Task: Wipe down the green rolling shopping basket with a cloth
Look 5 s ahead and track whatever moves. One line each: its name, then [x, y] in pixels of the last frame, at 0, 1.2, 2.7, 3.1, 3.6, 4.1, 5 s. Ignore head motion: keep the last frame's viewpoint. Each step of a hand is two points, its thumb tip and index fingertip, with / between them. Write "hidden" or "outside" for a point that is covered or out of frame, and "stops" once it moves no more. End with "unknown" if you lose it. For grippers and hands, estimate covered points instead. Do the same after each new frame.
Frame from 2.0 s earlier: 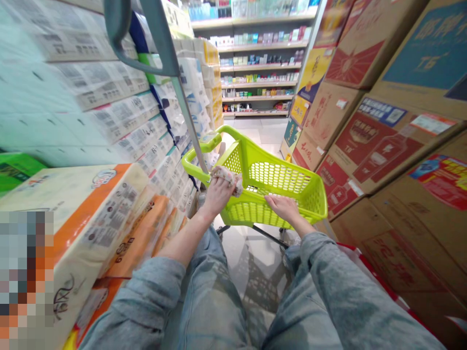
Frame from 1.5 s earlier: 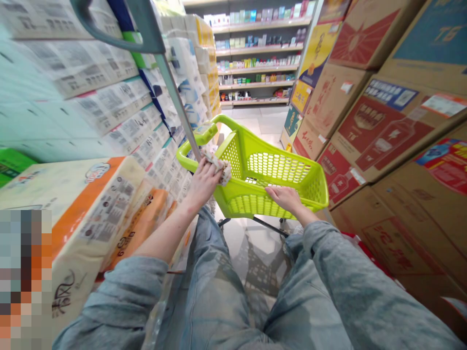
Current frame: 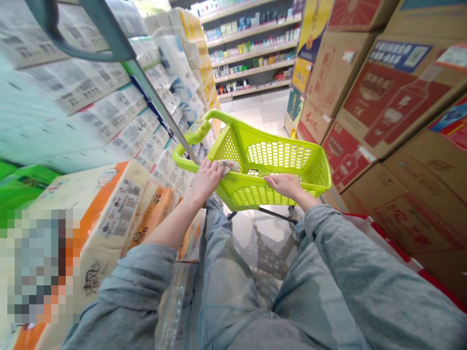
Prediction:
patterned white cloth: [228, 165] [231, 160] [254, 171] [244, 175] [223, 188] [220, 186] [221, 180]
left hand: [223, 172]/[223, 169] [227, 165]/[227, 163] [247, 175]/[248, 173] [238, 183]/[244, 177] [218, 194]/[222, 195] [219, 189]/[222, 186] [220, 173]/[224, 177]
right hand: [265, 179]/[269, 183] [265, 176]/[272, 181] [270, 176]/[272, 181] [270, 179]/[276, 186] [257, 170]/[266, 183] [239, 167]/[246, 178] [240, 173]/[247, 186]

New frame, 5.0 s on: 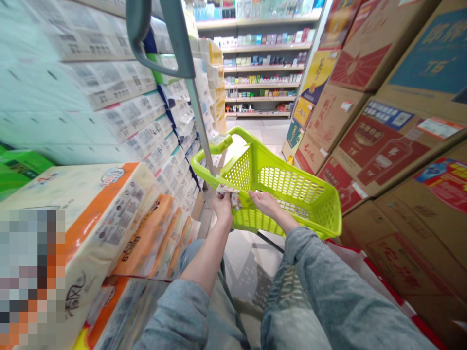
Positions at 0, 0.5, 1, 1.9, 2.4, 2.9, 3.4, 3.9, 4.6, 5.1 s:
green rolling shopping basket: [266, 188] [265, 190] [265, 189] [263, 187] [263, 186] [265, 188] [266, 189] [267, 188] [260, 182] [255, 179]
patterned white cloth: [229, 195] [236, 209] [229, 207] [217, 203] [217, 203] [203, 192] [210, 179] [213, 172] [213, 180] [218, 181]
left hand: [230, 188]/[231, 193] [243, 206]/[242, 204] unknown
right hand: [249, 191]/[252, 205] [250, 192]/[251, 204] [250, 194]/[252, 205] [251, 195]/[251, 203] [250, 194]/[250, 202] [250, 195]/[250, 202] [251, 198]/[250, 204] [252, 197]/[251, 204] [254, 187]/[260, 199] [250, 182]/[248, 185]

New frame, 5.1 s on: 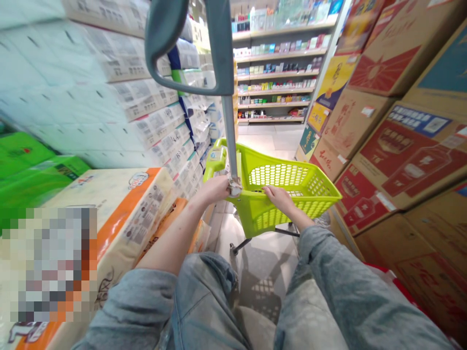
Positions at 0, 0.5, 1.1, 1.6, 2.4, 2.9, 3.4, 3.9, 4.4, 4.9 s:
patterned white cloth: [233, 187] [241, 190] [243, 201] [228, 197] [242, 202] [249, 195] [257, 188] [254, 144] [251, 137] [257, 175]
left hand: [234, 193]/[238, 187] [237, 192]/[243, 184] [237, 201]/[238, 198] [220, 211]/[231, 193] [238, 201]/[240, 196] unknown
right hand: [265, 188]/[262, 191] [261, 186]/[258, 194] [262, 188]/[259, 196] [266, 189]/[263, 198] [267, 190]/[264, 197] [267, 189]/[264, 198] [268, 190]/[266, 199] [266, 190]/[264, 200] [264, 190]/[263, 198] [254, 191]/[252, 199]

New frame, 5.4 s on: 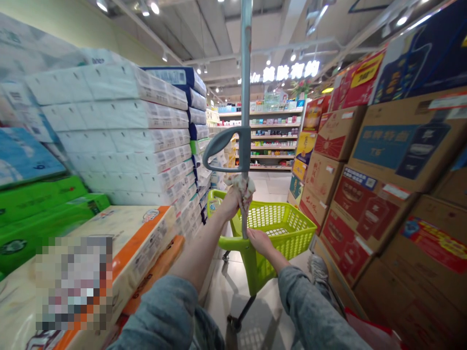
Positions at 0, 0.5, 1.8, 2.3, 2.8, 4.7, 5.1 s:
green rolling shopping basket: [260, 230] [260, 230] [259, 227] [260, 224] [260, 224] [256, 221] [253, 223]
patterned white cloth: [243, 189] hidden [243, 235] [232, 233] hidden [243, 273] [230, 252]
right hand: [247, 229]/[244, 237] [249, 230]/[247, 237] [249, 227]/[248, 235] [247, 228]/[257, 240] [247, 226]/[256, 238] [245, 222]/[251, 233] [240, 222]/[245, 234]

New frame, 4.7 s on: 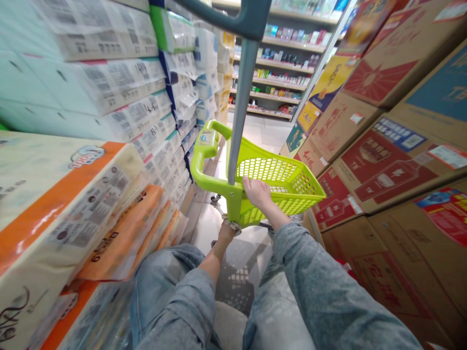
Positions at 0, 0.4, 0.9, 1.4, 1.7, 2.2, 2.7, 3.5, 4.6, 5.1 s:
green rolling shopping basket: [257, 176] [253, 178] [254, 184] [256, 188] [258, 191] [271, 192] [269, 188] [241, 177] [245, 181] [248, 184]
patterned white cloth: [232, 226] [219, 208] [218, 210] [170, 205] [202, 201] [228, 193] [255, 199] [268, 226] [233, 172] [232, 164]
left hand: [237, 228]/[235, 224] [227, 214]/[229, 209] [229, 208]/[227, 210] [175, 204]/[180, 201] [205, 200]/[210, 196] [232, 196]/[216, 199] [258, 202]/[240, 206] [270, 221]/[275, 207] [234, 174]/[231, 174] [233, 162]/[223, 171]
right hand: [244, 177]/[247, 189] [237, 176]/[240, 189] [236, 183]/[239, 195] [238, 186]/[239, 199] [242, 191]/[243, 204] [258, 193]/[260, 209] unknown

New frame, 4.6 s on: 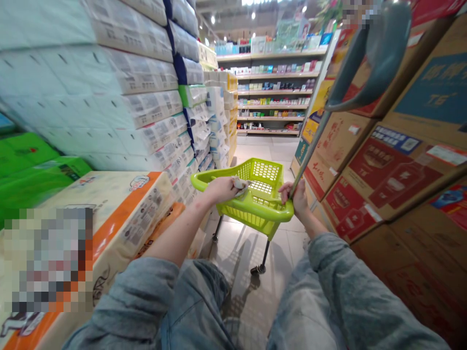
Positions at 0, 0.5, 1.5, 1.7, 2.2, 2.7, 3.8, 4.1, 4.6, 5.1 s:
green rolling shopping basket: [250, 193] [252, 195] [261, 190] [261, 189] [260, 191] stops
patterned white cloth: [239, 186] [238, 179] [264, 213] [260, 212] [230, 201] [241, 198] [230, 214] [231, 217] [222, 195] [241, 208]
left hand: [240, 187]/[238, 188] [238, 178]/[232, 186] [259, 221]/[267, 203] [257, 218]/[264, 199] [233, 212]/[230, 188] [234, 204]/[240, 188] [236, 207]/[238, 203] [236, 204]/[241, 207] [227, 192]/[230, 186] [238, 202]/[245, 199]
right hand: [303, 179]/[279, 192] [312, 179]/[287, 189] [273, 187]/[273, 190] [274, 187]/[274, 192] [274, 186]/[276, 194] [276, 187]/[278, 193] [293, 186]/[290, 196] [296, 187]/[291, 196] [297, 187]/[291, 192] [300, 188]/[294, 192]

